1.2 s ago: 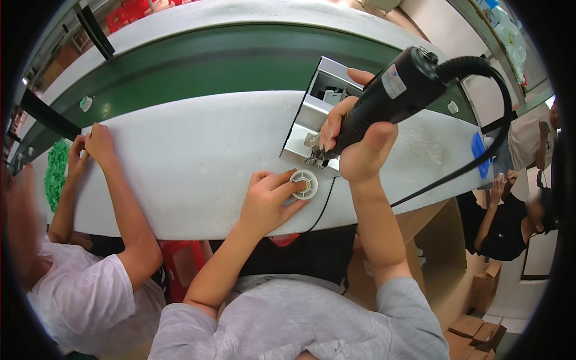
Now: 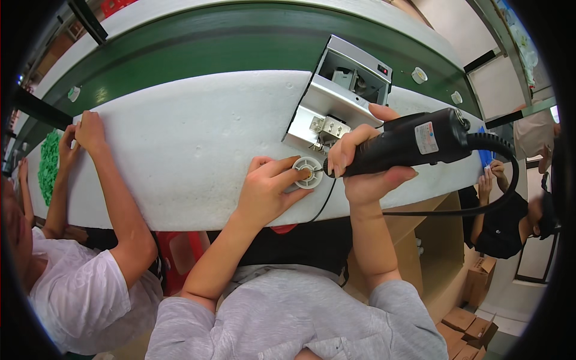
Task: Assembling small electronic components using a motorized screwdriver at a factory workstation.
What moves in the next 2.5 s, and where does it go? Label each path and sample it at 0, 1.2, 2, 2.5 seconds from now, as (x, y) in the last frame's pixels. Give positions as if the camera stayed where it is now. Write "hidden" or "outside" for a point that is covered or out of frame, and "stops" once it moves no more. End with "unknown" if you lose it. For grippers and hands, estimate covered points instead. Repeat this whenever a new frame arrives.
black electric screwdriver: (403, 145) hidden (411, 154) (407, 152)

